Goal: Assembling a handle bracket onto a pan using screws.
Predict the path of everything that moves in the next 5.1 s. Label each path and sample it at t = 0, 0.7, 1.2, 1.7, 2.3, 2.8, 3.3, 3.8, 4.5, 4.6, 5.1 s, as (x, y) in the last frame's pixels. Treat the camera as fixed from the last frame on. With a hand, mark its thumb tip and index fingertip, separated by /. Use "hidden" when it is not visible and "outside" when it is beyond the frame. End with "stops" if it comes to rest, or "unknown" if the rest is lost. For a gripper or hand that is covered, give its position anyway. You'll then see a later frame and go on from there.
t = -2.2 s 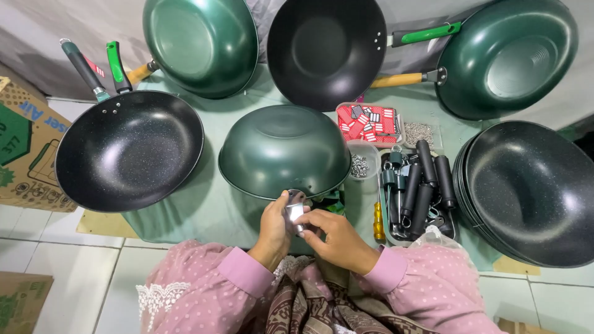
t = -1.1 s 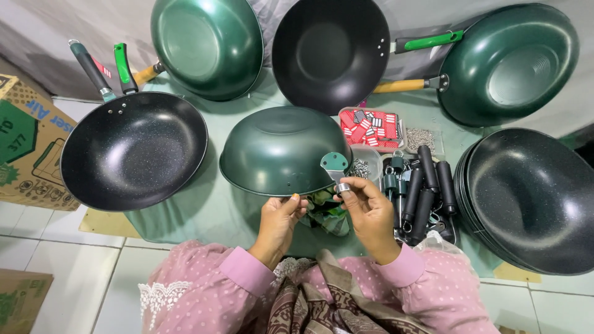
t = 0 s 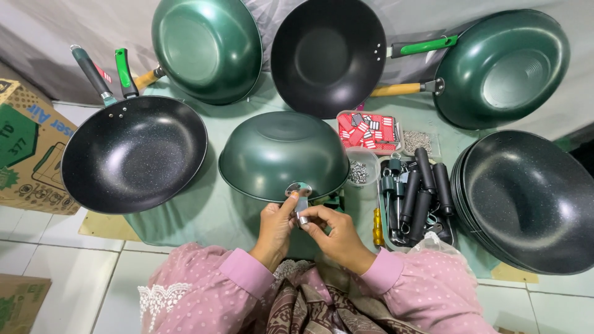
left hand: (301, 191)/(302, 191) (298, 194)/(298, 196) (295, 197)/(295, 197) (298, 195)/(299, 198) (297, 196)/(289, 209) stops

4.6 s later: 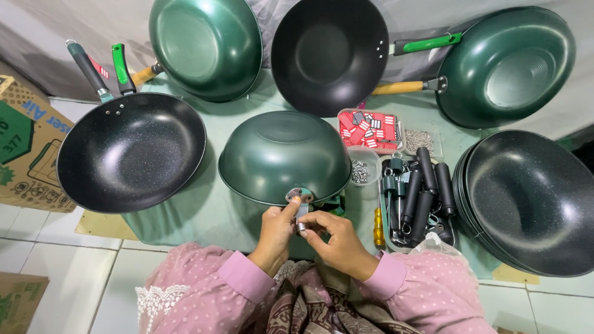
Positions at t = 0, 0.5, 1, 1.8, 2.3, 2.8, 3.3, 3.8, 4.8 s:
left hand: (298, 197)/(293, 211) (298, 197)/(289, 210) (298, 197)/(288, 211) (298, 198)/(290, 210) (298, 198)/(305, 200) (299, 199)/(304, 205) (301, 200)/(293, 216) (300, 200)/(293, 215) (299, 200)/(295, 210)

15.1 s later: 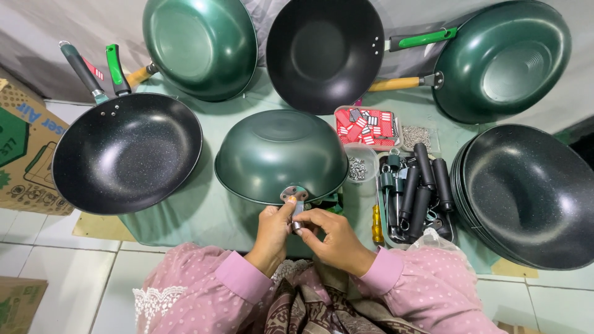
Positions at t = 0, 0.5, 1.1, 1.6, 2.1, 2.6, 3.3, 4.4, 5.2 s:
metal handle bracket: (296, 202) (296, 202) (296, 202) (297, 201) (296, 201) (297, 201) (296, 199) (291, 187) (298, 181)
green pan without handle: (281, 157) (281, 157) (281, 157) (282, 156) (282, 157) (282, 156) (281, 155) (283, 145) (285, 138)
left hand: (293, 201)/(296, 201) (293, 202)/(296, 202) (291, 203)/(294, 203) (290, 203)/(294, 203) (292, 202)/(295, 201) (293, 201)/(295, 201) (293, 198)/(295, 199) (288, 182)/(280, 192) (295, 174)/(299, 184)
right hand: (301, 227)/(293, 220) (300, 226)/(294, 220) (300, 226)/(294, 221) (300, 227)/(294, 220) (301, 226)/(294, 220) (301, 224)/(295, 217) (302, 223)/(296, 216) (367, 147)/(361, 144) (363, 164)/(351, 162)

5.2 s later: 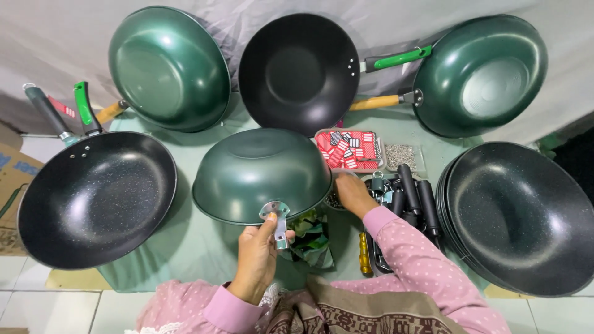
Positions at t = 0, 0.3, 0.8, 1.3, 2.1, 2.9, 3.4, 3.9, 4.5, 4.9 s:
left hand: (274, 214)/(279, 223) (275, 213)/(274, 221) (276, 214)/(277, 215) (273, 216)/(275, 220) (275, 213)/(275, 217) (273, 214)/(274, 217) (267, 213)/(269, 220) (268, 215)/(269, 221) (268, 218)/(268, 226) (270, 217)/(268, 228)
right hand: (349, 187)/(338, 185) (346, 188)/(335, 186) (333, 191)/(335, 188) (339, 190)/(339, 189) (331, 182)/(331, 183) (342, 190)/(343, 189) (290, 238)/(290, 233) (274, 221)/(277, 206) (276, 224)/(281, 202) (275, 218)/(283, 202)

